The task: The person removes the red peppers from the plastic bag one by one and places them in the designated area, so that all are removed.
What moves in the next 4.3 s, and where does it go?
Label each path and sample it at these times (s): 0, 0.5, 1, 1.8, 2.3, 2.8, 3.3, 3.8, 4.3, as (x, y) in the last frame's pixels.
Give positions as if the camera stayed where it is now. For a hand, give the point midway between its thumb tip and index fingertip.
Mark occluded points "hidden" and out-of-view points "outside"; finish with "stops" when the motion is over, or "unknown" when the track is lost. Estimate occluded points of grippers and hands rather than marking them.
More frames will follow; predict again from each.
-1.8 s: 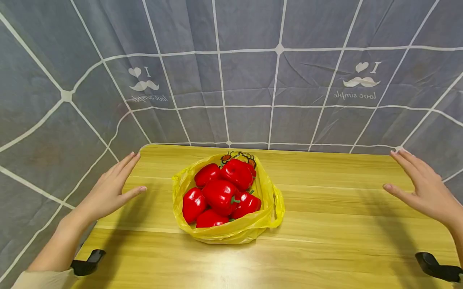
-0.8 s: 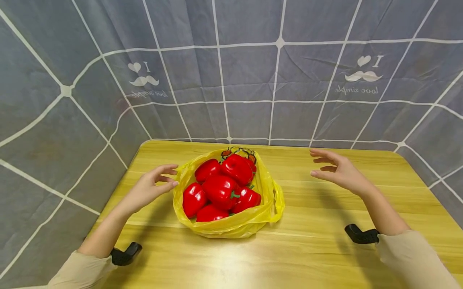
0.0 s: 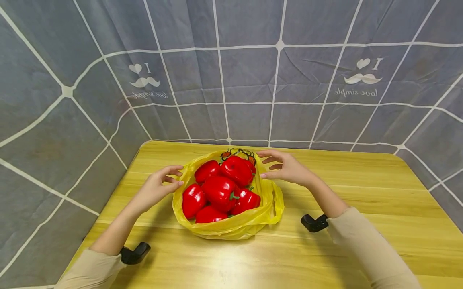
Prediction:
red bell pepper: (237, 170) (237, 170) (237, 170) (237, 169) (239, 166) (247, 164) (264, 159) (278, 159) (289, 165)
right hand: (257, 166) (244, 169) (238, 170) (236, 170) (241, 167) (252, 162) (267, 159) (281, 159) (291, 164)

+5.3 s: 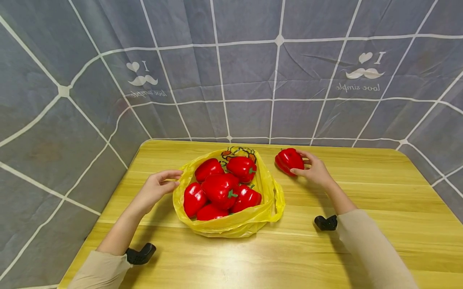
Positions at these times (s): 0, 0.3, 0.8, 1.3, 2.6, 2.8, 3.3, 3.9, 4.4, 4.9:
red bell pepper: (289, 161) (288, 158) (286, 155) stops
right hand: (292, 160) (291, 157) (289, 153) (288, 151) (281, 153) (272, 158) (244, 178) (224, 191) (219, 192) (218, 193)

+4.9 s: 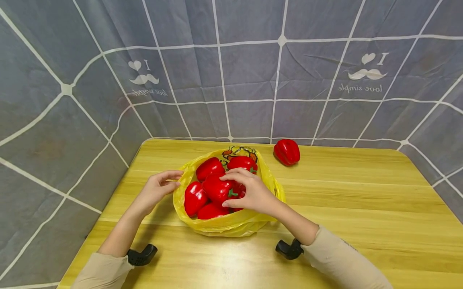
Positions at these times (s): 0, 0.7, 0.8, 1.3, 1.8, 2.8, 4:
red bell pepper: (220, 190) (221, 189) (221, 188) (233, 179) (249, 170) (284, 166) (313, 170)
right hand: (219, 192) (221, 191) (223, 190) (236, 180) (255, 171) (287, 166) (314, 169)

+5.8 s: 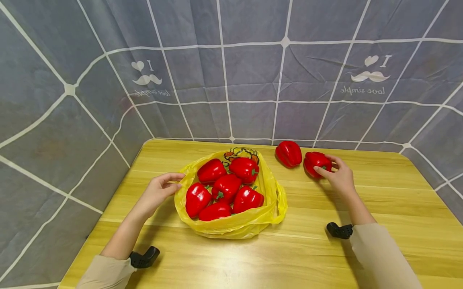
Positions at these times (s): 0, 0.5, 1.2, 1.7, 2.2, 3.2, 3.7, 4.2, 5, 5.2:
red bell pepper: (318, 165) (315, 159) (313, 155) stops
right hand: (319, 161) (317, 156) (315, 152) (314, 151) (317, 152) (298, 152) (279, 153) (261, 158) (248, 164) (246, 166)

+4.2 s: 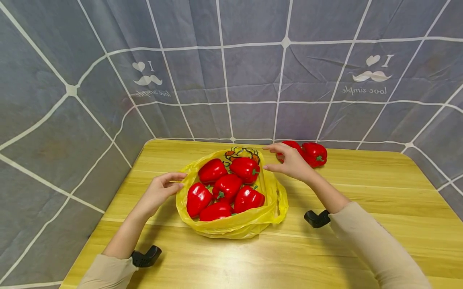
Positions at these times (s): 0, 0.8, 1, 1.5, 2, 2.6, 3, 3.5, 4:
right hand: (262, 159) (249, 165) (247, 166) (244, 169) stops

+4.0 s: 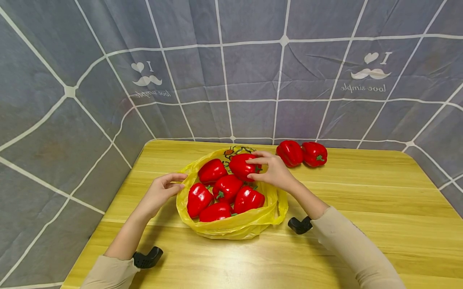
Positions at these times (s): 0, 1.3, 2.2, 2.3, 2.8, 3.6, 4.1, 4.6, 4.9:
red bell pepper: (245, 167) (257, 158) (277, 151) (279, 150) (293, 147) (319, 146) (330, 151) (336, 154) (339, 156)
right hand: (246, 170) (259, 161) (279, 155) (282, 154) (297, 150) (321, 150) (331, 154) (338, 156) (340, 157)

